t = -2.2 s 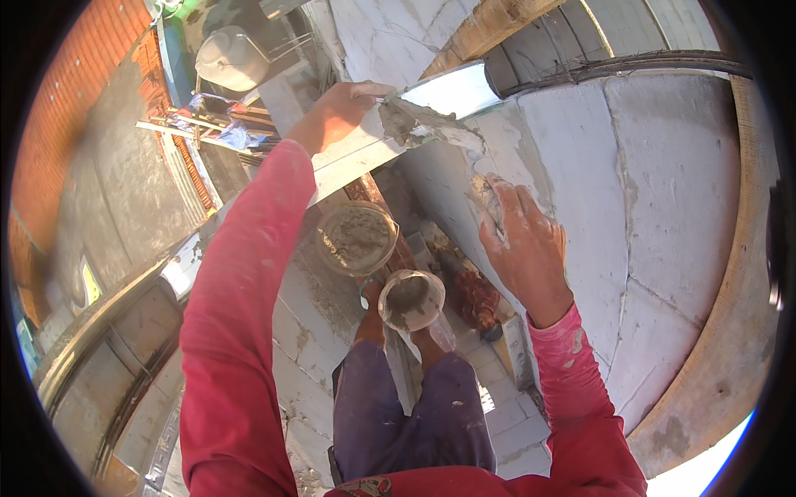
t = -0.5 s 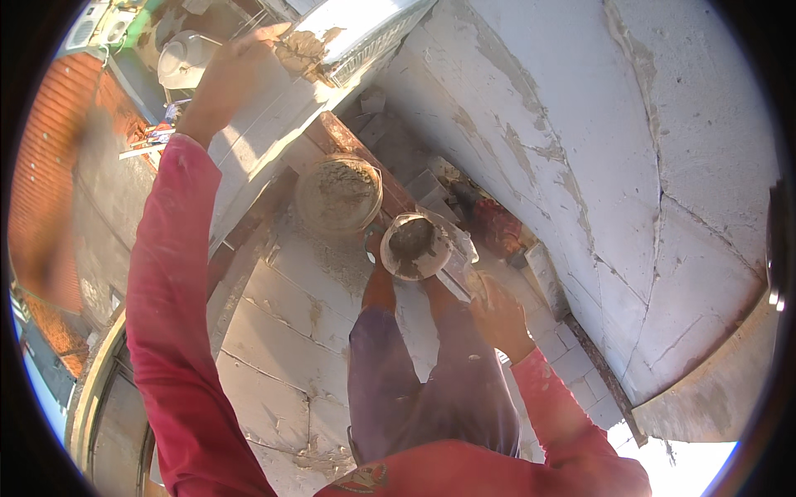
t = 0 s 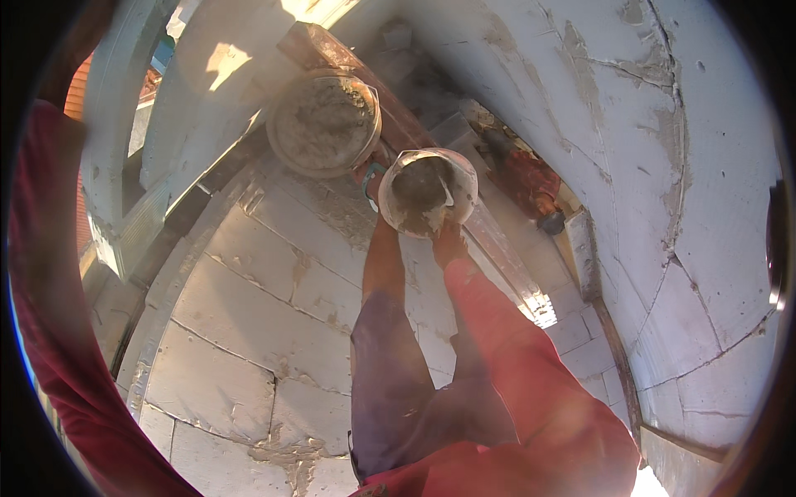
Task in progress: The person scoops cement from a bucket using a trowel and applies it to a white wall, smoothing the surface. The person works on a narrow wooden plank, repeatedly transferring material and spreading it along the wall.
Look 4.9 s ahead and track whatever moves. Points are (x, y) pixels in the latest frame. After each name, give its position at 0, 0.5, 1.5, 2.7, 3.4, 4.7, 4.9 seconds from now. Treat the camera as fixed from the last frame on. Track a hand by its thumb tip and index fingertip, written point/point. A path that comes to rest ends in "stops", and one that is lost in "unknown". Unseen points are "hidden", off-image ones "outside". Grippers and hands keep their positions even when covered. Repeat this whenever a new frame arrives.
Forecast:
cement trowel with wooden handle: (437, 214) (434, 210) hidden hidden hidden (472, 224) (448, 220)
right hand: (433, 229)/(442, 215) (445, 237)/(444, 228) (224, 127)/outside unknown

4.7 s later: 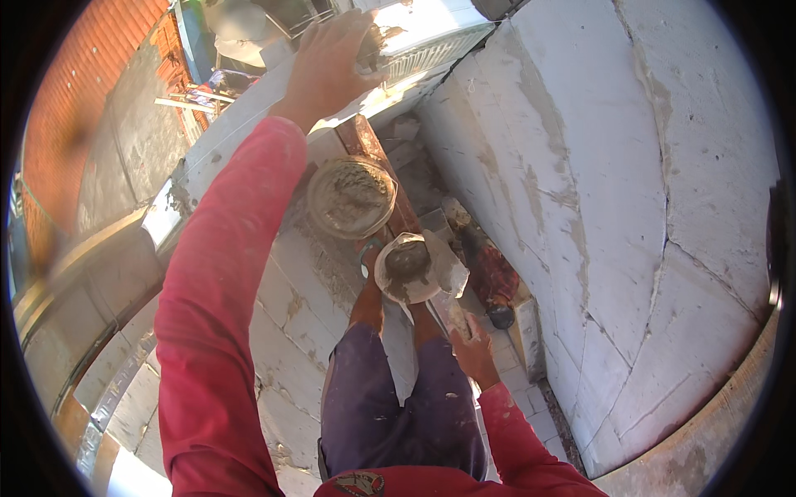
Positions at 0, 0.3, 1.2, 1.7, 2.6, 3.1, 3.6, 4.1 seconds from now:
cement trowel with wooden handle: (449, 281) (431, 282) (421, 277) stops
left hand: (382, 70)/(375, 11) (378, 68)/(367, 17) (371, 341)/(358, 323) (369, 323)/(363, 314) (361, 317)/(358, 311) (362, 308)/(356, 296) (370, 17)/(366, 8) (379, 28)/(377, 29)
right hand: (452, 328)/(463, 309) (438, 320)/(443, 312) (437, 277)/(441, 268) (475, 65)/(478, 66) (425, 86)/(424, 86) (459, 70)/(452, 74) (457, 51)/(463, 55) (459, 53)/(466, 55)

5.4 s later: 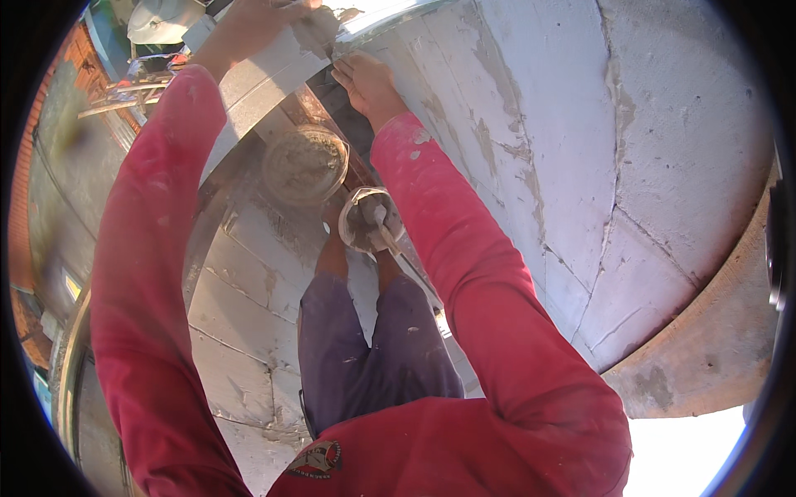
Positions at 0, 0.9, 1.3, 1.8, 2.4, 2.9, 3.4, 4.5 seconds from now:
left hand: (302, 17)/(310, 10) (295, 14)/(316, 6) (342, 45)/(308, 14) (241, 204)/(240, 194) (269, 133)/(261, 115) unknown
right hand: (354, 56)/(352, 54) (357, 58)/(353, 53) (404, 61)/(402, 60) (412, 25)/(418, 28) (403, 32)/(409, 28) (414, 61)/(417, 59) (421, 77)/(418, 74) (430, 83)/(424, 78)

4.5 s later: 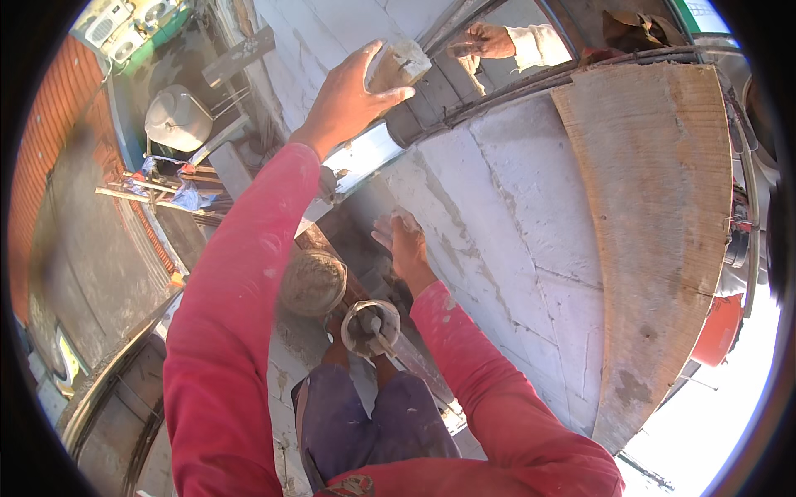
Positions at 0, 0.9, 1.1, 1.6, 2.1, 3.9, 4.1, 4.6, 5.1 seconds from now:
left hand: (399, 85)/(373, 49) (322, 173)/(314, 156) (340, 189)/(326, 147) (341, 197)/(333, 145) (330, 165)/(327, 142) (327, 173)/(317, 144) (321, 166)/(313, 140) (327, 180)/(310, 138) (329, 181)/(311, 139)
right hand: (394, 213)/(391, 208) (368, 196)/(370, 190) (370, 206)/(370, 200) (395, 346)/(395, 337) (393, 338)/(391, 328) (399, 349)/(399, 332) (417, 346)/(417, 329) (423, 334)/(422, 318) (415, 349)/(411, 336)

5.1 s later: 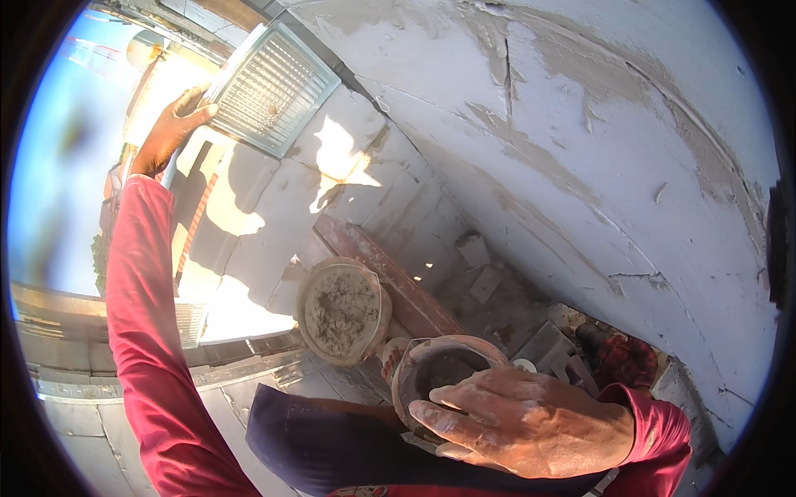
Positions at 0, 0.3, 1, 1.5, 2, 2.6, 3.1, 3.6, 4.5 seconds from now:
left hand: (216, 104)/(209, 83) (205, 118)/(192, 96) (183, 106)/(194, 102) (174, 113)/(181, 112) (191, 106)/(187, 92) unknown
right hand: (456, 449)/(425, 408) (487, 492)/(468, 457) (509, 470)/(489, 437) (505, 468)/(488, 434) (501, 469)/(491, 432) (474, 449)/(468, 408) (473, 445)/(473, 406) (475, 453)/(474, 413) (500, 480)/(498, 440)

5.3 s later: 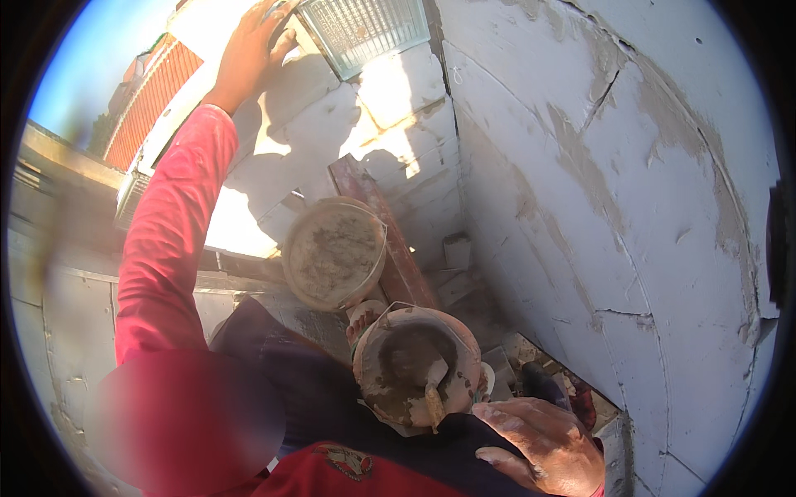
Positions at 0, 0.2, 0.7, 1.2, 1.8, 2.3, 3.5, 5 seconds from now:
left hand: (294, 33)/(291, 1) (289, 28)/outside (305, 1)/outside (303, 3)/outside (307, 4)/outside (308, 3)/outside outside outside
right hand: (477, 453)/(480, 404) (484, 378)/(484, 319) (442, 205)/(436, 179) (448, 228)/(444, 206) (455, 231)/(452, 212) (456, 237)/(453, 215) (422, 85)/(435, 62) (406, 47)/(438, 43)

